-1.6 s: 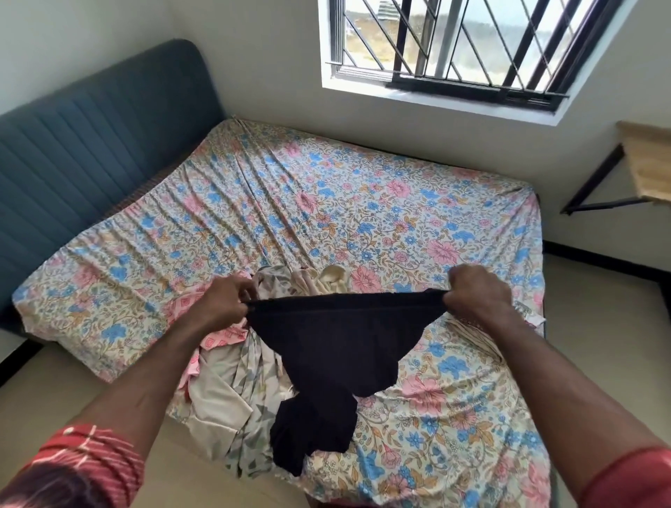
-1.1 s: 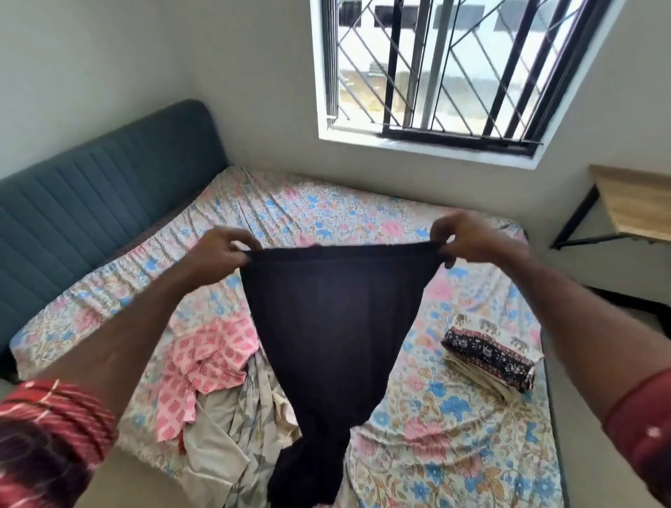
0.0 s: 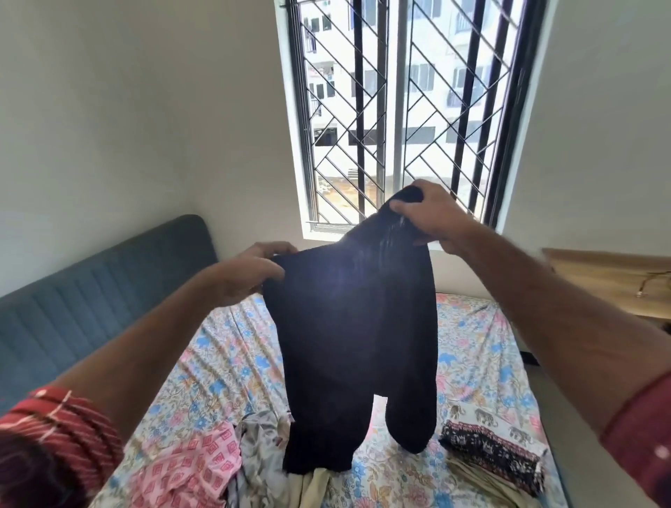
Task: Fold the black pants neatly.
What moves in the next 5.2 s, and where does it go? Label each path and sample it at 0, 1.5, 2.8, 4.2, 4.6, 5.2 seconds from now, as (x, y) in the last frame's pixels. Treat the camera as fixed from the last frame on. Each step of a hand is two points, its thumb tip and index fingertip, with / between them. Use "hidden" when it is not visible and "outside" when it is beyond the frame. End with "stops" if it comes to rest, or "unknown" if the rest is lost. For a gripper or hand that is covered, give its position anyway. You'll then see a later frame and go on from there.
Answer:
black pants: (356, 335) (360, 359) (356, 279) (378, 474) outside outside
left hand: (283, 289)/(304, 272) (271, 275)/(272, 283) (302, 181)/(313, 172) outside outside outside
right hand: (391, 209)/(402, 194) (443, 280)/(432, 277) (434, 179)/(425, 161) outside outside outside

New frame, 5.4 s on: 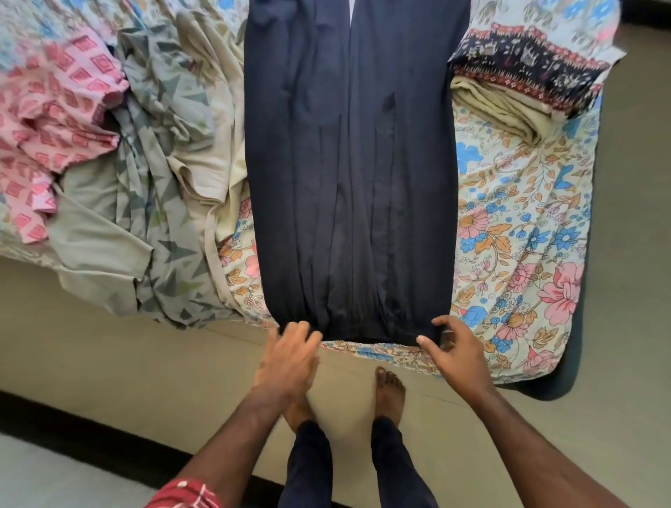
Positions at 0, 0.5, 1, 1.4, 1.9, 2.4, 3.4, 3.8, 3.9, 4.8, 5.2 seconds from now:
black pants: (353, 152) (348, 153) (332, 151) (318, 156) (308, 153) (304, 149) (317, 95) (314, 106) (306, 99) (289, 83) (294, 102)
left hand: (315, 372)/(319, 345) (336, 359)/(361, 315) (348, 363)/(361, 320) (281, 340)/(273, 328) (273, 321)/(272, 316) (297, 211)/(295, 198) (410, 74)/(409, 71) (364, 58)/(369, 45) (346, 51)/(349, 34) (269, 70)/(258, 73) (270, 123)/(266, 145)
right hand: (419, 337)/(436, 318) (404, 338)/(412, 303) (356, 332)/(361, 286) (296, 338)/(298, 274) (280, 340)/(280, 285) (310, 230)/(329, 190) (416, 21)/(427, 13) (395, 2)/outside outside (277, 23)/(264, 13) (298, 144)/(287, 135)

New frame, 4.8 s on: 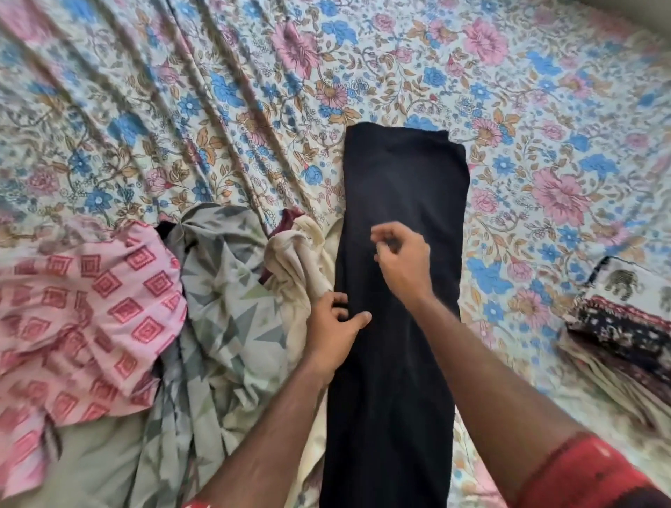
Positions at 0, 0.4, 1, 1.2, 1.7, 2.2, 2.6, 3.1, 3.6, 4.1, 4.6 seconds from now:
black pants: (396, 346) (397, 369) (395, 383) (396, 397) (397, 412) (394, 421) (402, 441) (409, 477) (418, 437) (402, 383) (398, 369)
left hand: (372, 321)/(352, 307) (366, 398)/(353, 417) (332, 480)/(339, 484) outside outside outside outside outside outside/(374, 507) (366, 490)/(356, 473) outside
right hand: (387, 256)/(375, 242) (398, 437)/(389, 429) outside outside outside outside outside outside outside (425, 494)/(421, 468) outside

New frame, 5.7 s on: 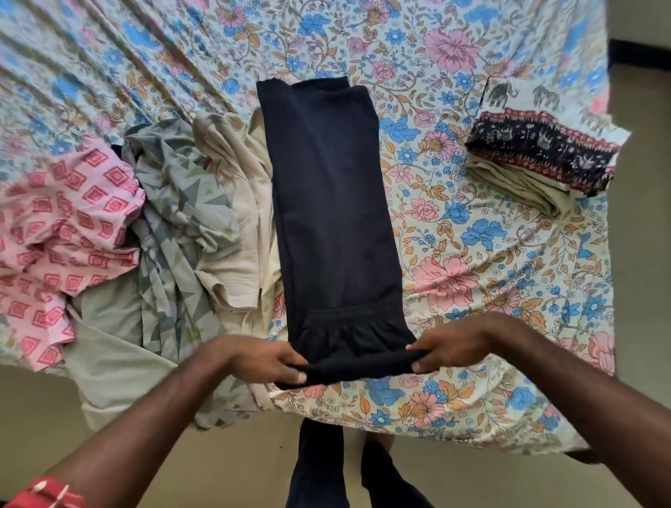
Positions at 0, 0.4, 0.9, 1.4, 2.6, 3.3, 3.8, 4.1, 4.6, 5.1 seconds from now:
black pants: (335, 241) (331, 213) (329, 209) (327, 207) (365, 276) (365, 279) (365, 284) (372, 296) (366, 305) (366, 311)
left hand: (305, 377)/(302, 388) (298, 236)/(292, 232) (285, 234)/(274, 220) (313, 308)/(310, 256) (332, 268)/(342, 280) (326, 244)/(301, 238) (324, 229)/(310, 214) (322, 271)/(323, 260) (314, 273)/(306, 292) (342, 297)/(328, 289)
right hand: (412, 365)/(415, 375) (377, 233)/(380, 244) (379, 258)/(393, 238) (382, 297)/(374, 240) (420, 263)/(419, 261) (403, 232)/(422, 221) (361, 219)/(372, 207) (394, 264)/(395, 256) (403, 275)/(432, 299) (397, 287)/(411, 287)

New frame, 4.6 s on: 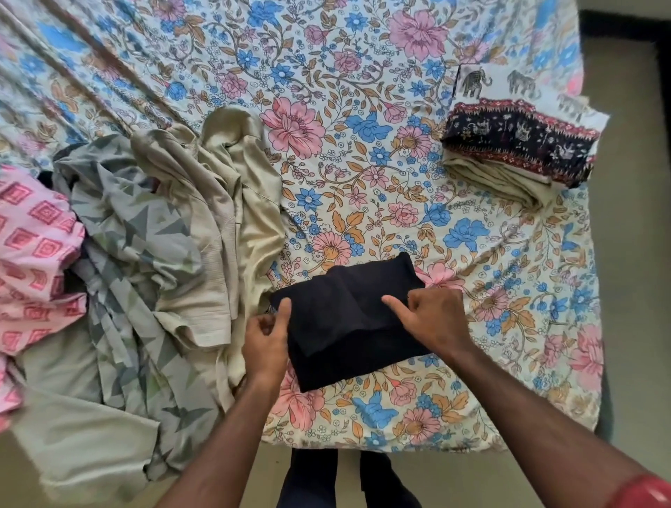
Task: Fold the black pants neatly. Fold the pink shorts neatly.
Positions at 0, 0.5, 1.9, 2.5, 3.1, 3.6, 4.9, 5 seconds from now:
black pants: (351, 319) (352, 324) (498, 136) (522, 126) stops
pink diamond-patterned shorts: (36, 267) (36, 267) (36, 267) (36, 267) (36, 267) (36, 267) (214, 295) (236, 267)
left hand: (290, 302)/(283, 320) (323, 321)/(308, 313) (496, 109)/(493, 94) (428, 142)/(419, 157) (241, 247)/(240, 266) (175, 270)/(180, 276) (155, 327)/(175, 313) (152, 323)/(174, 295)
right hand: (387, 292)/(419, 317) (381, 304)/(397, 299) (566, 139)/(581, 112) (455, 168)/(450, 165) (300, 230)/(296, 232) (247, 249)/(243, 254) (214, 397)/(243, 301) (187, 385)/(195, 297)

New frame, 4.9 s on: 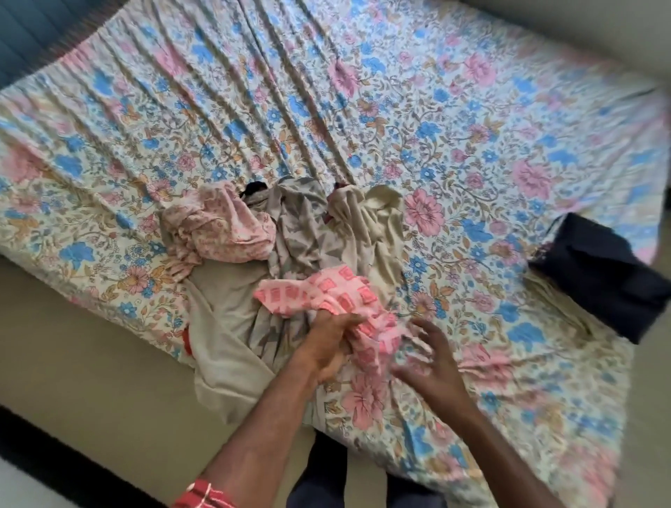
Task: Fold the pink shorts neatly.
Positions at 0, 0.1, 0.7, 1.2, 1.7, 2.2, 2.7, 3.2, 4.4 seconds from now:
pink diamond-patterned shorts: (341, 306) (368, 294) (415, 338) (411, 303) (468, 309) (479, 343) (513, 290) (498, 286) (555, 300)
left hand: (374, 320)/(373, 315) (405, 322)/(408, 311) (478, 352)/(470, 313) (454, 295)/(451, 280) (538, 385)/(525, 353) outside outside outside/(659, 315) outside
right hand: (383, 371)/(406, 324) (385, 358)/(403, 314) (508, 292)/(482, 305) (596, 330)/(578, 336) outside/(652, 307) outside outside outside outside

